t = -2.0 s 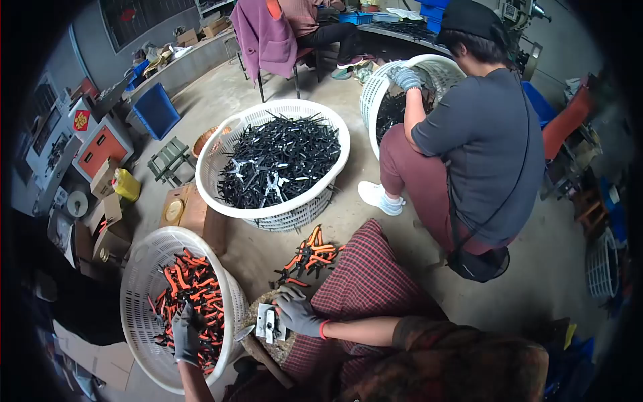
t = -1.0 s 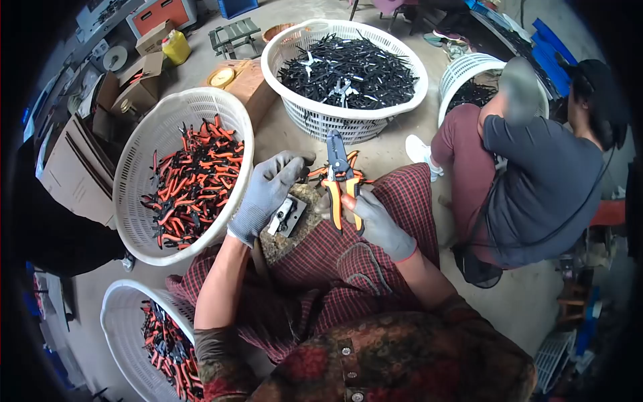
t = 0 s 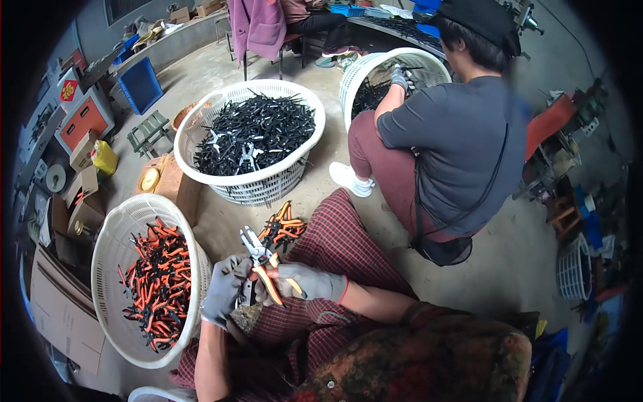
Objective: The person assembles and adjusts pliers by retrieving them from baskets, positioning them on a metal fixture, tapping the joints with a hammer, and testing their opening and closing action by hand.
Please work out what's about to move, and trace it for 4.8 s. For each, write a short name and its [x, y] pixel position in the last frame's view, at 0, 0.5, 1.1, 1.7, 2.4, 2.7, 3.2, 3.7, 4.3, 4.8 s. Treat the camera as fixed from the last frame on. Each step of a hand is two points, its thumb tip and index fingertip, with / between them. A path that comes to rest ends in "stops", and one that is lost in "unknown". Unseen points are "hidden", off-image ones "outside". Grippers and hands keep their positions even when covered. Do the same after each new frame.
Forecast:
orange-and-black pliers: [264, 263] [260, 271] [227, 260] [223, 299] [184, 338] [227, 275] [243, 270] [230, 266] [243, 281] [254, 322]
left hand: [249, 259]/[256, 264] [247, 265]/[253, 275] [157, 273]/[172, 268] [205, 280]/[223, 280] [161, 320]/[176, 322] [207, 306]/[222, 301] [258, 308]/[281, 311] [244, 313]/[256, 315] [243, 311]/[256, 311] [223, 308]/[242, 293]
right hand: [267, 271]/[251, 277] [261, 274]/[260, 292] [230, 274]/[241, 268] [228, 304]/[228, 316] [201, 323]/[213, 338] [236, 261]/[248, 282] [252, 278]/[239, 288] [239, 281]/[247, 271] [250, 290]/[253, 294] [260, 325]/[262, 336]

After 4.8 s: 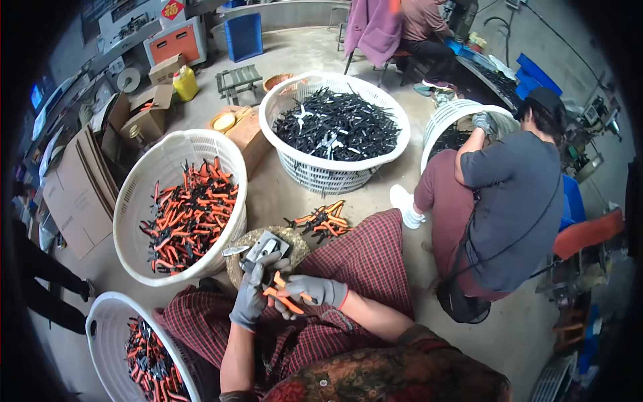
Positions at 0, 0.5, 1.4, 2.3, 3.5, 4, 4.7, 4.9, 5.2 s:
orange-and-black pliers: hidden hidden hidden hidden [332, 231] [327, 232] [306, 216] [301, 213] [293, 233]
left hand: [253, 263]/[275, 258] [124, 297]/[126, 298] [168, 249]/[164, 251] [184, 230]/[184, 240] [315, 256]/[307, 250] [299, 253]/[302, 268] [290, 242]/[300, 255] [289, 243]/[298, 256] [262, 246]/[253, 251]
right hand: [278, 293]/[273, 303] [309, 227]/[304, 227] [288, 240]/[292, 233] [286, 238]/[288, 234] [326, 236]/[315, 229] [327, 237]/[310, 228] [307, 226]/[289, 222] [304, 228]/[284, 222] [293, 246]/[295, 245]

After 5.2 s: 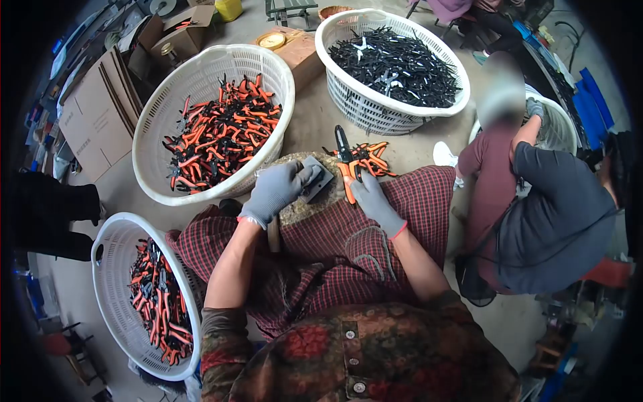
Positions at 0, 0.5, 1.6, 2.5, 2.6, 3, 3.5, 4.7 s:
orange-and-black pliers: [347, 163] [323, 164] hidden hidden hidden hidden hidden hidden
orange-and-black pliers: hidden hidden hidden hidden hidden [342, 148] [397, 173] [367, 157]
left hand: [310, 172]/[296, 176] [270, 155]/[266, 162] [145, 249]/[142, 250] [179, 157]/[179, 160] [183, 142]/[182, 150] [322, 160]/[330, 144] [357, 169]/[351, 178] [366, 206]/[362, 221]
right hand: [345, 178]/[345, 177] [326, 186]/[340, 182] [327, 166]/[330, 159] [328, 172]/[334, 160] [328, 172]/[334, 160] [348, 161]/[349, 151] [396, 171]/[387, 156] [385, 176]/[358, 163]

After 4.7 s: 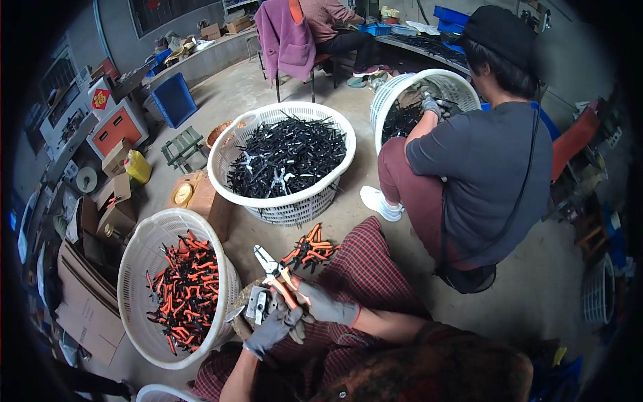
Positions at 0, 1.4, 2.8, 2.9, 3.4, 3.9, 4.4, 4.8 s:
orange-and-black pliers: [276, 275] [267, 297] hidden hidden hidden hidden hidden hidden
orange-and-black pliers: hidden hidden hidden hidden [205, 279] [295, 266] [284, 270] [256, 325]
left hand: [299, 309]/[308, 319] [201, 294]/[214, 293] [199, 335]/[200, 336] [191, 338]/[194, 338] [214, 305]/[207, 289] [271, 286]/[279, 294] [268, 294]/[277, 311] [248, 313]/[263, 312]
right hand: [294, 283]/[273, 283] [274, 285]/[270, 305] [272, 285]/[272, 280] [274, 284]/[274, 279] [266, 287]/[267, 268] [294, 264]/[279, 262] [291, 284]/[290, 285] [283, 316]/[290, 308]

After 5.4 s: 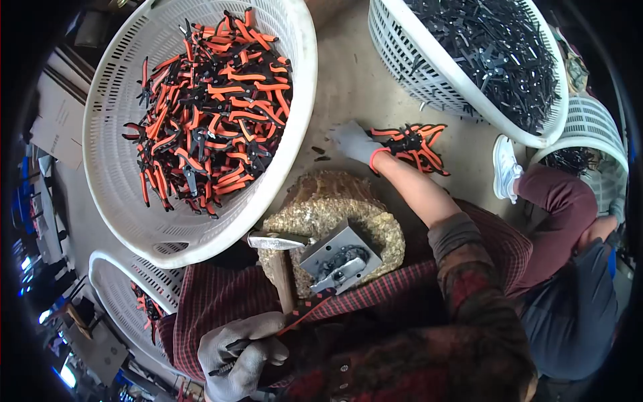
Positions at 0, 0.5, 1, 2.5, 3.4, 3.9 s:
orange-and-black pliers: [266, 337] [263, 338] [298, 391] [317, 398] [266, 375] [340, 366]
left hand: [254, 345]/[262, 320] [266, 359]/[268, 320] [318, 390]/[331, 373] outside/[342, 383] [158, 372]/[235, 344] [257, 379]/[334, 343]
right hand: [333, 142]/[331, 140] [325, 145]/[326, 142] [370, 134]/[369, 134] [450, 201]/[442, 189] [426, 139]/[418, 129] outside/[385, 393]

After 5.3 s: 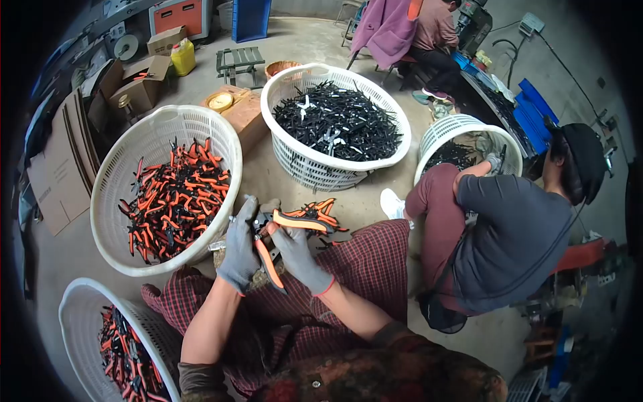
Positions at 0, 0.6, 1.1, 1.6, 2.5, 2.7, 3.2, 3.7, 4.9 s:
orange-and-black pliers: [273, 229] [315, 219] [339, 208] [334, 211] [300, 245] [285, 252] [278, 263] hidden hidden
left hand: [253, 201]/[275, 205] [288, 216]/[293, 225] [327, 241]/[332, 259] [313, 242]/[320, 261] [276, 244]/[287, 242] [265, 254]/[278, 253] [246, 250]/[269, 246] [107, 307]/[102, 309] [221, 264]/[214, 266]
right hand: [269, 228]/[267, 227] [329, 223]/[330, 241] [335, 220]/[317, 213] [322, 226]/[311, 221] [307, 251]/[285, 266] [291, 263]/[274, 276] [282, 271]/[273, 285] [292, 229]/[294, 220] [265, 253]/[259, 229]

